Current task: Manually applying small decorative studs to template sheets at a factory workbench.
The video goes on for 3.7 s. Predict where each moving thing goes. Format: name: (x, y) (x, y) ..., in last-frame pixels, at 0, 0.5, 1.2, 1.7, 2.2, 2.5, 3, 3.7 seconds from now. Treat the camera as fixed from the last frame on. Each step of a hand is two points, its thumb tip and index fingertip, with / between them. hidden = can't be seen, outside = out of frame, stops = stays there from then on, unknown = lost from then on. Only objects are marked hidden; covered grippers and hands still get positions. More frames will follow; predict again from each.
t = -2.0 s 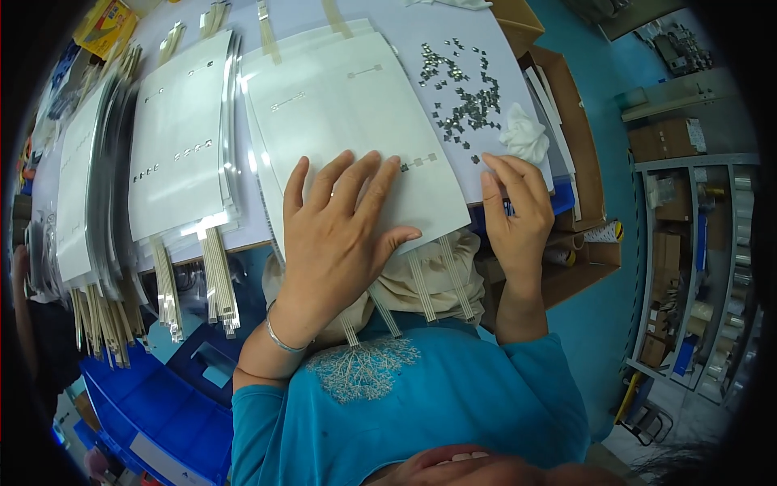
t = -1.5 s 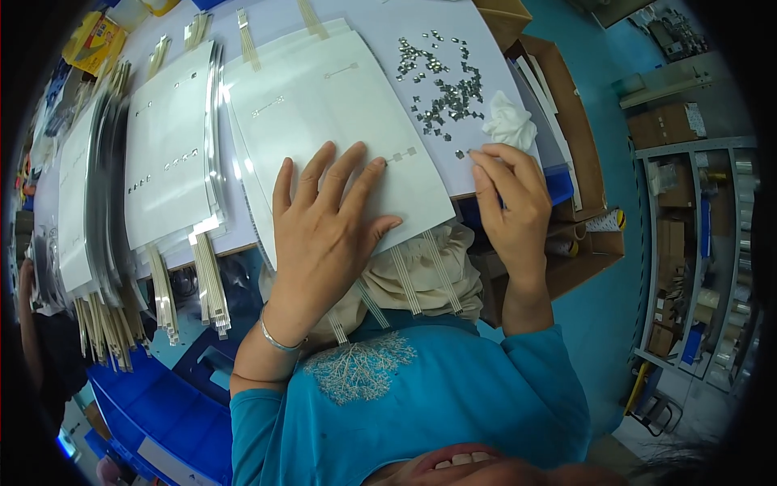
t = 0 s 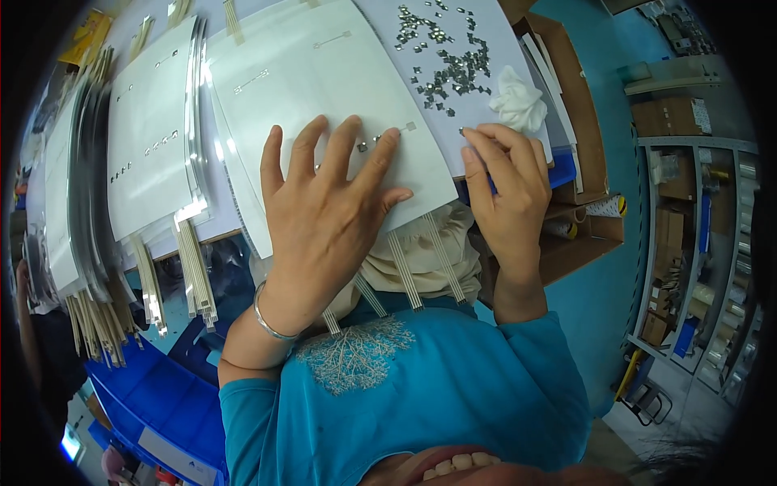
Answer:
white template sheet: (324, 118) (324, 118) (324, 118) (324, 118) (324, 118) (326, 164) (336, 183) (344, 191)
small metal stud: hidden (393, 129) (394, 132) (394, 132) (394, 132) (393, 188) (406, 213) (418, 222)
small metal stud: (463, 131) (410, 126) (410, 126) (410, 126) (410, 126) (410, 182) (422, 207) (434, 215)
small metal stud: hidden hidden hidden (462, 132) (463, 129) (464, 127) (467, 129) (359, 112)
left hand: (394, 190)/(388, 128) (396, 186)/(383, 127) (401, 189)/(380, 124) (410, 177)/(404, 119) (384, 156)/(363, 94) (347, 202)/(346, 148) (322, 190)/(323, 135) (346, 187)/(332, 133)
right hand: (469, 149)/(469, 129) (470, 145)/(471, 124) (463, 141)/(458, 123) (481, 140)/(479, 125) (469, 147)/(468, 132) (473, 140)/(474, 127) (482, 136)/(482, 118) (396, 126)/(372, 106)

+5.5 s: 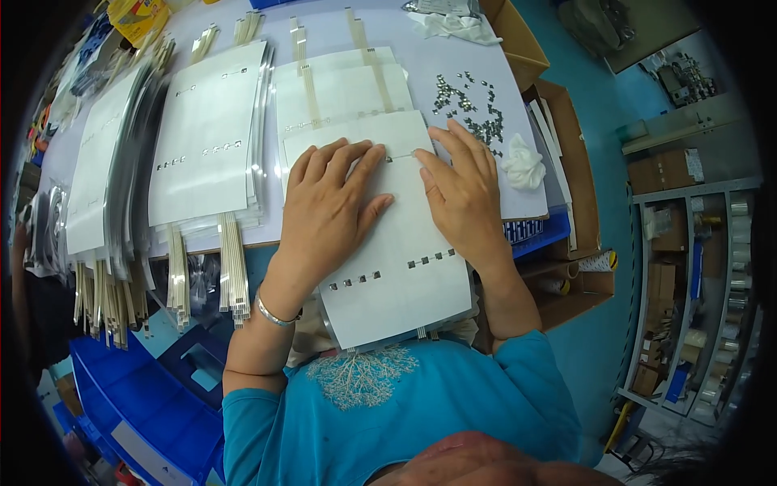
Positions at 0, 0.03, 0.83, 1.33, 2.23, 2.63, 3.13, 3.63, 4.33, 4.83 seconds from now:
small metal stud: hidden hidden hidden hidden (469, 168) (370, 164) (340, 170) stops
small metal stud: hidden hidden hidden hidden hidden hidden hidden hidden (459, 163) (322, 174)
left hand: (384, 194)/(377, 147) (384, 194)/(379, 147) (408, 194)/(413, 149) (371, 197)/(374, 150) (339, 212)/(330, 179) (348, 215)/(329, 183) (348, 215)/(328, 184) (356, 212)/(339, 166) (334, 222)/(321, 190) (344, 226)/(325, 197)
right hand: (423, 172)/(419, 152) (422, 172)/(418, 153) (474, 182)/(474, 168) (482, 189)/(483, 177) (487, 185)/(489, 172) (392, 191)/(380, 163) (363, 193)/(344, 171) (488, 187)/(488, 169) (466, 186)/(462, 164) (359, 194)/(331, 172)

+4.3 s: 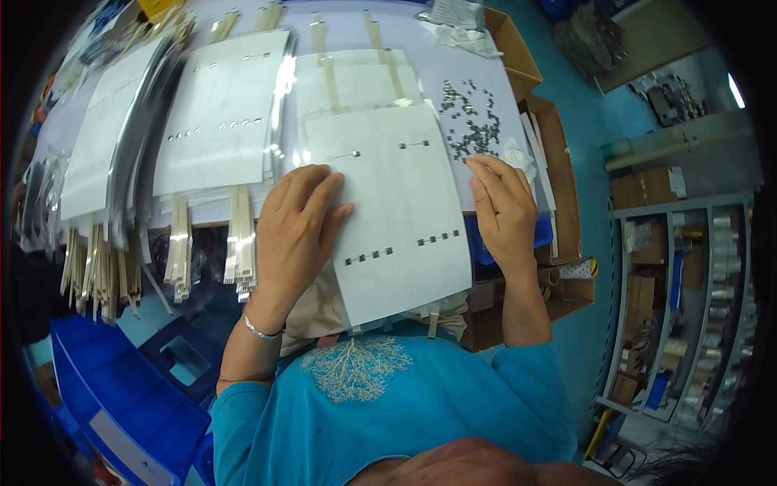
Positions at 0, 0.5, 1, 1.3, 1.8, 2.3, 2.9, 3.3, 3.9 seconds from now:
white template sheet: (388, 209) (388, 209) (388, 209) (388, 209) (388, 209) (387, 207) (314, 144) (222, 94) (223, 103)
small metal stud: (444, 237) hidden hidden hidden hidden (450, 235) (398, 176) hidden hidden
small metal stud: (456, 233) hidden hidden hidden hidden (461, 231) (420, 176) hidden hidden
small metal stud: (402, 146) hidden hidden hidden hidden (407, 144) (351, 57) hidden hidden
small metal stud: (357, 153) (357, 153) (357, 153) (357, 153) (357, 153) (361, 151) (285, 64) hidden hidden
small metal stud: (465, 159) (337, 158) (334, 159) (334, 159) (333, 156) (333, 154) (245, 70) hidden hidden
left hand: (344, 206)/(335, 174) (353, 210)/(338, 181) (352, 211)/(336, 179) (353, 208)/(334, 174) (342, 199)/(332, 162) (322, 211)/(316, 189) (220, 239)/(214, 214) (151, 140)/(145, 128) (169, 172)/(157, 158)
right hand: (469, 182)/(466, 161) (369, 182)/(345, 158) (390, 164)/(369, 144) (391, 173)/(367, 156) (413, 185)/(394, 170) (472, 269)/(470, 255) (413, 234)/(415, 191) (265, 127)/(274, 102) (267, 156)/(271, 144)

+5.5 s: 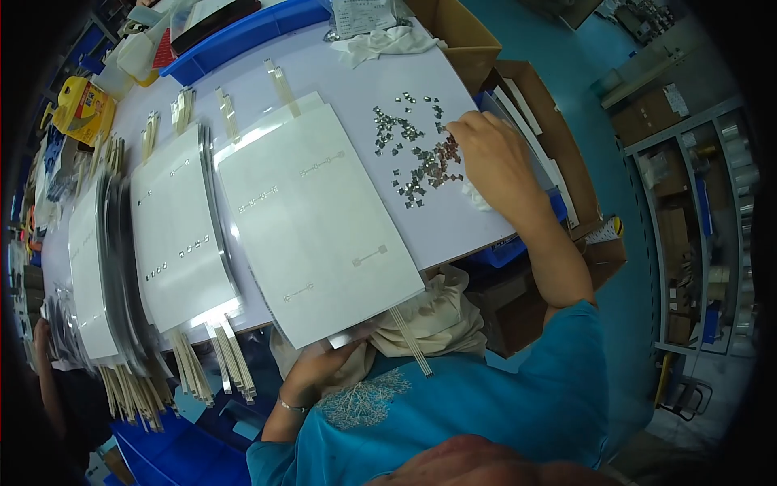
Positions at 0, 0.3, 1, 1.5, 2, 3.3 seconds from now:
right hand: (464, 142)/(451, 127) (444, 166)/(427, 152) (422, 180)/(417, 164) (424, 158)/(425, 153) (444, 217)/(444, 211) (455, 309)/(452, 303)

